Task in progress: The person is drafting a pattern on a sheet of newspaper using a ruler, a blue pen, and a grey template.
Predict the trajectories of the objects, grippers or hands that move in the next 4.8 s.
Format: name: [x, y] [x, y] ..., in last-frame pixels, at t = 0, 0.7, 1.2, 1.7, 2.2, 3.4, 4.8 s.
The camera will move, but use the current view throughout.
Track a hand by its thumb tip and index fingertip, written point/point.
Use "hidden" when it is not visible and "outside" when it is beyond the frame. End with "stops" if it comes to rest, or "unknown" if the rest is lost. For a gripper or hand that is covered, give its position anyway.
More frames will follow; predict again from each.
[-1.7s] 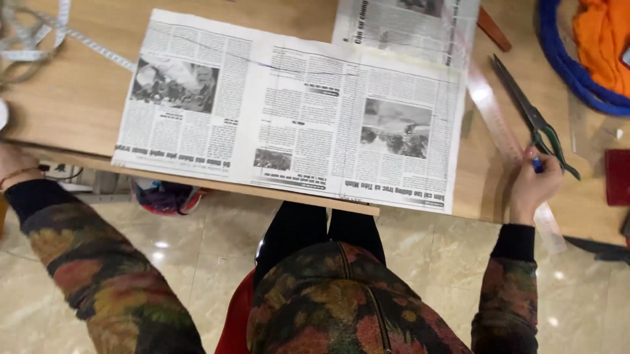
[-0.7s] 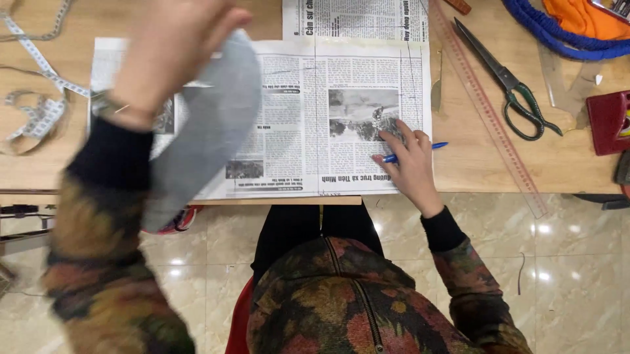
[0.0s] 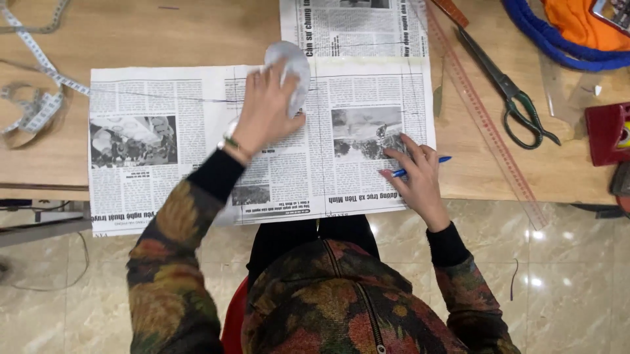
grey curved template: [266, 108] [255, 96] [253, 93] [253, 86] [253, 86] [254, 79] [256, 78]
blue pen: [421, 166] [422, 166] [423, 165] [424, 166] [424, 165] [309, 100] [334, 72]
left hand: [297, 112]/[294, 79] [261, 107]/[264, 77] [255, 108]/[266, 79] [252, 107]/[268, 77] [252, 107]/[268, 76] [280, 68]/[297, 62] [289, 68]/[306, 58]
right hand: [380, 172]/[384, 152] [382, 170]/[386, 150] [383, 170]/[387, 149] [384, 169]/[387, 149] [384, 168]/[387, 148] [315, 101]/[308, 96] [335, 69]/[330, 70]

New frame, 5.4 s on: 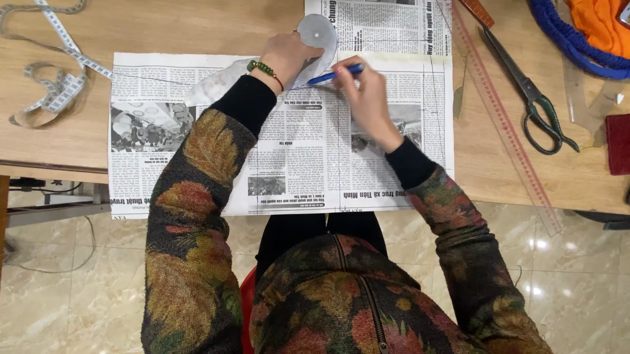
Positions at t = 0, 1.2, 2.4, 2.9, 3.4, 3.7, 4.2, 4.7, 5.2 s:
newspaper pattern sheet: [293, 124] [293, 124] [291, 124] [288, 123] [278, 123] stops
grey curved template: [272, 69] [269, 67] [248, 26] [245, 9] stops
clear red ruler: [500, 118] [500, 118] [500, 118] [500, 118] [500, 118] [514, 76] [472, 55] [414, 34] [411, 31]
blue pen: [335, 75] [420, 158] [458, 187] [439, 189] [461, 165] [551, 113] [527, 79] [491, 35] [493, 32]
left hand: [312, 61]/[323, 51] [277, 92]/[249, 57] [193, 27]/[197, 1] [310, 40]/[306, 21] [335, 95]/[326, 75] [368, 143]/[352, 113] [354, 111]/[341, 93] [332, 66]/[314, 32] [333, 64]/[313, 28]
right hand: [341, 69]/[334, 71] [410, 163]/[401, 151] [409, 204]/[416, 167] [405, 210]/[406, 191] [418, 192]/[415, 167] [514, 112]/[527, 86] [505, 97]/[513, 74] [463, 49]/[463, 26] [465, 40]/[458, 18]

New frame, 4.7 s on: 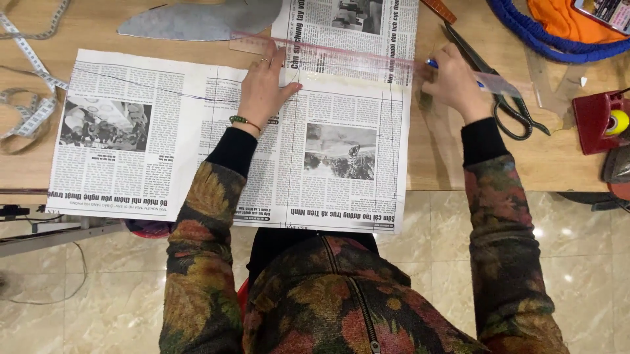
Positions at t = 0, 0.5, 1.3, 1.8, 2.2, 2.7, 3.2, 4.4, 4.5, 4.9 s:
blue pen: [453, 73] [455, 71] [458, 71] [457, 71] [384, 56] [317, 54] [349, 60] [412, 69] [410, 68] [355, 60]
right hand: [428, 83]/[428, 62] [429, 75]/[424, 53] [430, 72]/[426, 51] [429, 72]/[425, 49] [389, 42]/[381, 42] [317, 52]/[314, 51] [347, 59]/[347, 59] [413, 63]/[412, 65] [412, 63]/[409, 64] [356, 57]/[352, 56]

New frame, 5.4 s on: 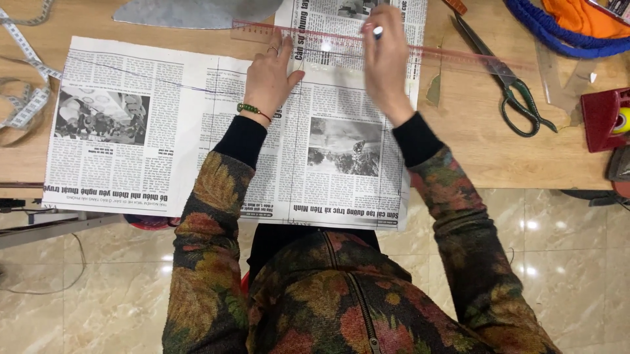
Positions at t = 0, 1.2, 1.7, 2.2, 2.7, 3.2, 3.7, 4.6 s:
newspaper pattern sheet: [251, 125] [251, 125] [251, 125] [251, 125] [251, 125] [251, 125] [251, 125] [243, 137]
clear red ruler: [385, 51] [401, 233] [386, 221] [386, 210] [385, 206] [386, 211] [383, 219] [388, 221]
blue pen: [377, 31] [409, 267] [397, 246] [396, 241] [396, 240] [398, 246] [399, 254] [400, 259]
left hand: [305, 73]/[288, 38] [347, 225]/[360, 218] [347, 238]/[356, 227] [347, 241]/[358, 229] [382, 220]/[383, 186] [379, 216]/[383, 184] [376, 211]/[381, 184] [281, 221]/[290, 187]
right hand: [370, 26]/[362, 30] [393, 249]/[405, 226] [386, 233]/[392, 211] [385, 228]/[390, 206] [385, 227]/[391, 206] [387, 231]/[400, 210] [387, 238]/[397, 217] [388, 240]/[397, 221]

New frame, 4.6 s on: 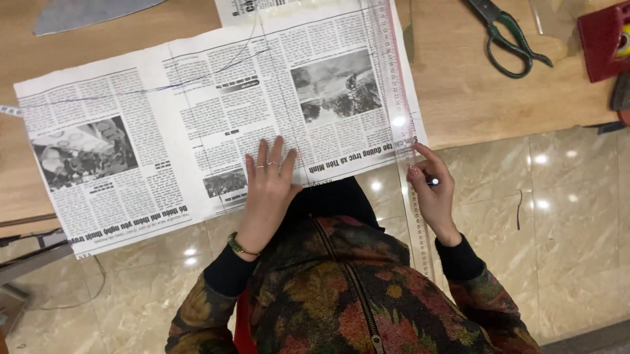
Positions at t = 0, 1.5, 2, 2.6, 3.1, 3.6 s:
clear red ruler: [407, 148] [316, 171] [315, 169] [318, 178] stops
blue pen: [431, 181] [345, 207] [343, 207] [347, 207] [353, 211] [352, 211]
left hand: [301, 189]/[296, 152] [312, 168]/[304, 134] stops
right hand: [412, 167]/[416, 145] [328, 196]/[329, 172] [325, 193]/[326, 169] [328, 195]/[327, 174] [334, 200]/[334, 183] [334, 200]/[333, 184]

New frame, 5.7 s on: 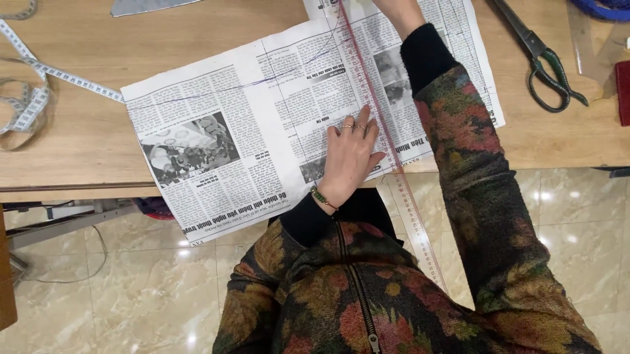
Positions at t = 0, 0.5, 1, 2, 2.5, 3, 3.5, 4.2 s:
newspaper pattern sheet: [320, 100] [320, 100] [320, 100] [255, 112] [308, 100] stops
clear red ruler: [382, 143] [382, 142] [384, 140] [391, 103] [388, 3] outside stops
blue pen: hidden hidden hidden [478, 95] outside outside stops
left hand: [383, 154]/[373, 122] [383, 155]/[375, 123] [385, 153]/[374, 122] [233, 214]/[236, 192] [365, 61]/[328, 25] [362, 49]/[323, 19] [361, 42]/[323, 13] [361, 42]/[323, 14]

